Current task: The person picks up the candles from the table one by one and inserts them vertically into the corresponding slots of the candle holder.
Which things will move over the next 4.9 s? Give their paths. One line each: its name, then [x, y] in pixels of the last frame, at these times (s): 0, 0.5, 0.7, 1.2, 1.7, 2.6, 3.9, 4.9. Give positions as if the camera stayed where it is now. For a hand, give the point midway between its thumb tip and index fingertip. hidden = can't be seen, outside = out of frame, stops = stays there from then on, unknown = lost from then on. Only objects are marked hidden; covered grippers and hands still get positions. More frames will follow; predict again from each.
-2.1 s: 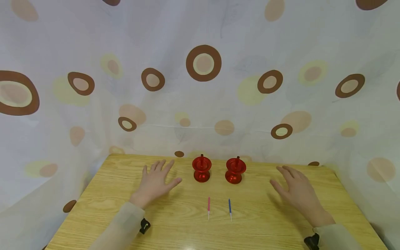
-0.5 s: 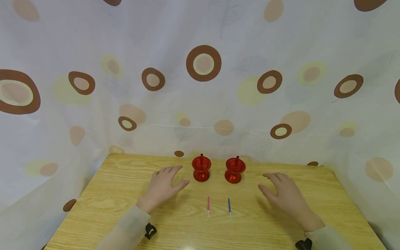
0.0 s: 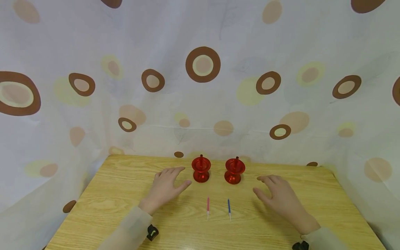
left hand: [193, 172] [194, 173] [194, 175] [195, 174] [196, 173] [197, 168] [200, 164] unknown
right hand: [258, 182] [252, 185] [250, 186] [243, 187] [238, 186] [228, 188] [219, 193] [214, 202]

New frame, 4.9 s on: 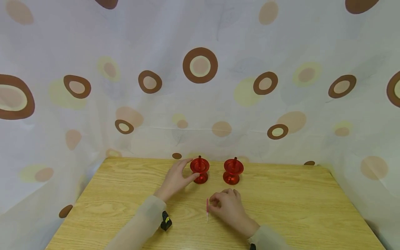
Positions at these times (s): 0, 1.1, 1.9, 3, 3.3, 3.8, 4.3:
pink candle: [208, 208] [206, 207] [206, 204] [209, 197] [212, 192] [212, 185] [211, 179]
right hand: [213, 203] [211, 207] [213, 205] [216, 197] [216, 193] [217, 186] [215, 180]

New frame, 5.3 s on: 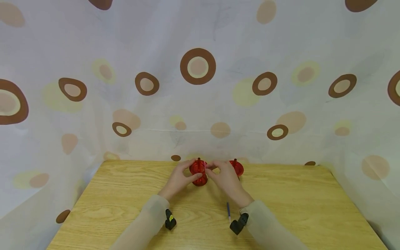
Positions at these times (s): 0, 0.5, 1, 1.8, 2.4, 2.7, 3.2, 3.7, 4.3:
pink candle: [206, 169] [203, 165] [201, 159] [200, 151] [199, 150] [199, 151] stops
right hand: [209, 167] [207, 162] [205, 157] [204, 150] [203, 149] [202, 150] stops

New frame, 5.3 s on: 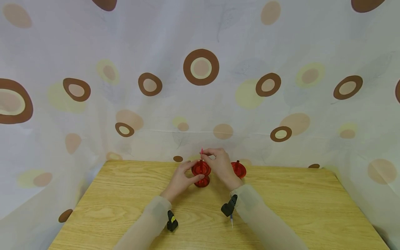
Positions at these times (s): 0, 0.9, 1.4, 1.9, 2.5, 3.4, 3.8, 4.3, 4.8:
right hand: [205, 154] [206, 155] [205, 156] [205, 156] [206, 157] [216, 159] [224, 162] [234, 167] [242, 171]

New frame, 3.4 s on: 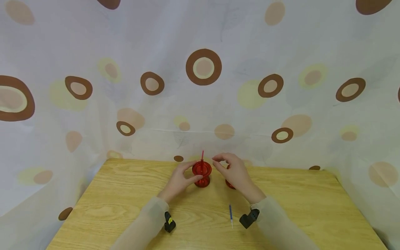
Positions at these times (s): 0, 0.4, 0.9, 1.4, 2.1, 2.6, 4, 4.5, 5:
left hand: [205, 167] [206, 167] [203, 168] [204, 173] [214, 187] [223, 196] [235, 210] stops
right hand: [217, 160] [225, 163] [235, 167] [243, 171] [251, 174] [255, 175] [253, 173] [248, 169] [247, 169]

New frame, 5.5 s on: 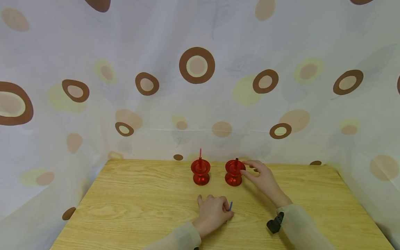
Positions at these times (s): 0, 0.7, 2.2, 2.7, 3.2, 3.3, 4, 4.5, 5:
blue candle: [230, 209] [229, 207] [230, 196] [232, 188] [234, 181] [233, 179] [233, 166] [234, 159] [237, 154]
left hand: [234, 209] [231, 209] [234, 196] [235, 189] [237, 181] [237, 179] [237, 165] [239, 159] [241, 154]

